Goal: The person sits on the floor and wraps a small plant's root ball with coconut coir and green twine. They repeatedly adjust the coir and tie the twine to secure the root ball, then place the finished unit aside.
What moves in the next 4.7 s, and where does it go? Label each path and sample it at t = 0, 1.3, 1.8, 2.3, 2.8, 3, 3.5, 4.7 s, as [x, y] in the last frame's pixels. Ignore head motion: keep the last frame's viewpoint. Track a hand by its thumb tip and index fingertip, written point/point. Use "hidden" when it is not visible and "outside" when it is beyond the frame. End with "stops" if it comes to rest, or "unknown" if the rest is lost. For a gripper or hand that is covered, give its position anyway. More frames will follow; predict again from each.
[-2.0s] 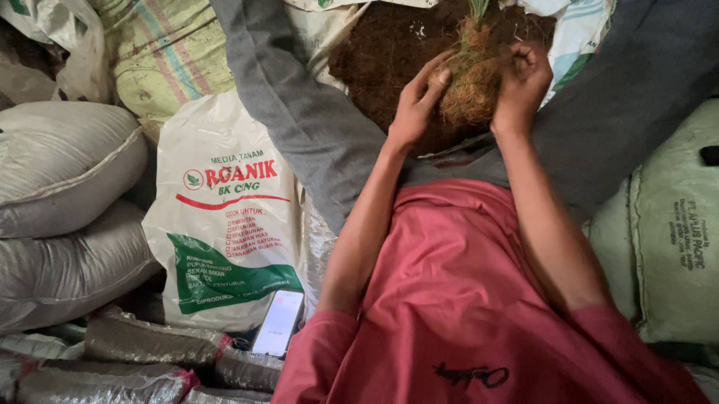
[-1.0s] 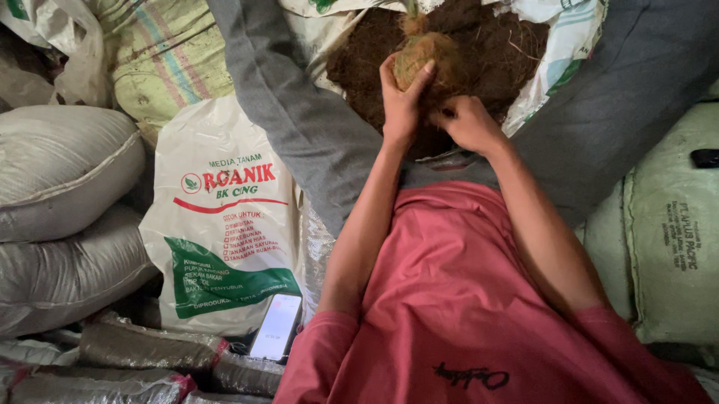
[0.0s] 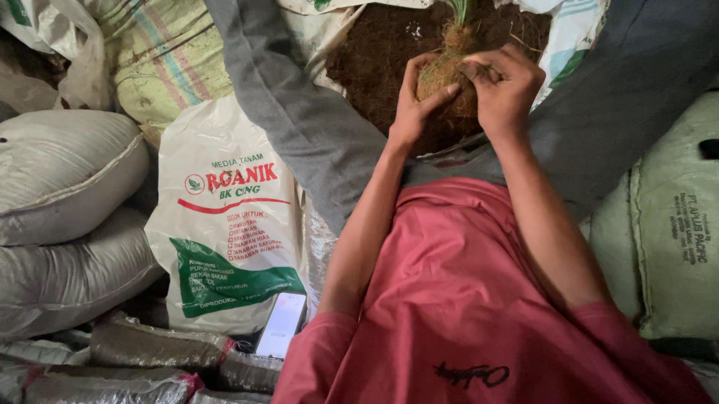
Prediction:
small plant with coir-wrapped root ball: [448, 81] [445, 93] [439, 87] [442, 86] [441, 83] [445, 85] [454, 89] [440, 99]
left hand: [452, 90]/[437, 62] [437, 74]/[445, 79] [415, 72]/[431, 66] [409, 72]/[428, 63] [409, 69]/[422, 67] [420, 69]/[426, 62] [422, 72]/[441, 61] [403, 64]/[441, 61]
right hand: [462, 62]/[471, 61] [455, 75]/[454, 65] [428, 92]/[454, 64] [424, 105]/[458, 63] [433, 102]/[462, 58] [445, 92]/[459, 58] [451, 93]/[459, 62] [458, 82]/[464, 64]

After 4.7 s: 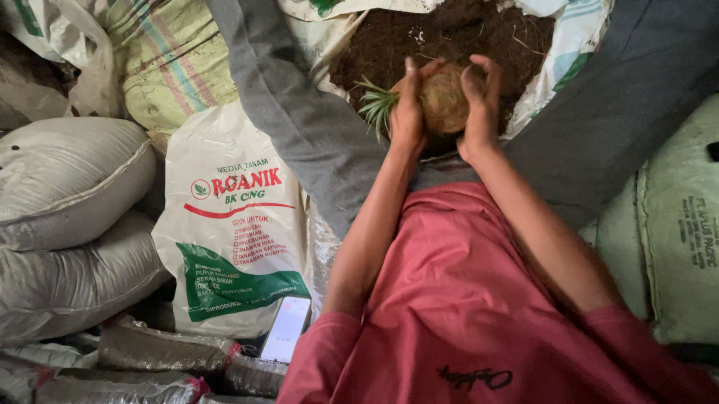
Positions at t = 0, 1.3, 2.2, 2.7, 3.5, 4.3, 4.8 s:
small plant with coir-wrapped root ball: [444, 99] outside outside outside outside outside outside
left hand: [407, 63]/[445, 60] [423, 4]/[433, 6] outside outside outside outside outside
right hand: [463, 81]/[469, 64] [418, 35]/[445, 3] [409, 1]/outside outside outside outside outside

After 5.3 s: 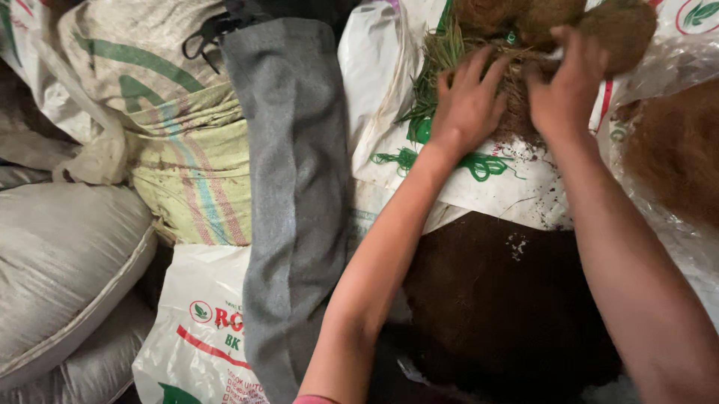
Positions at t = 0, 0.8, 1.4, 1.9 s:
bunch of bare-root green seedlings: [502, 90] [479, 70] [483, 92] [485, 93]
left hand: [500, 99]/[502, 57] [457, 116]/[457, 95] [463, 116]/[458, 108] [421, 98]/[412, 68]
right hand: [534, 70]/[547, 50] [492, 121]/[490, 99] [509, 111]/[518, 95] [507, 146]/[509, 128]

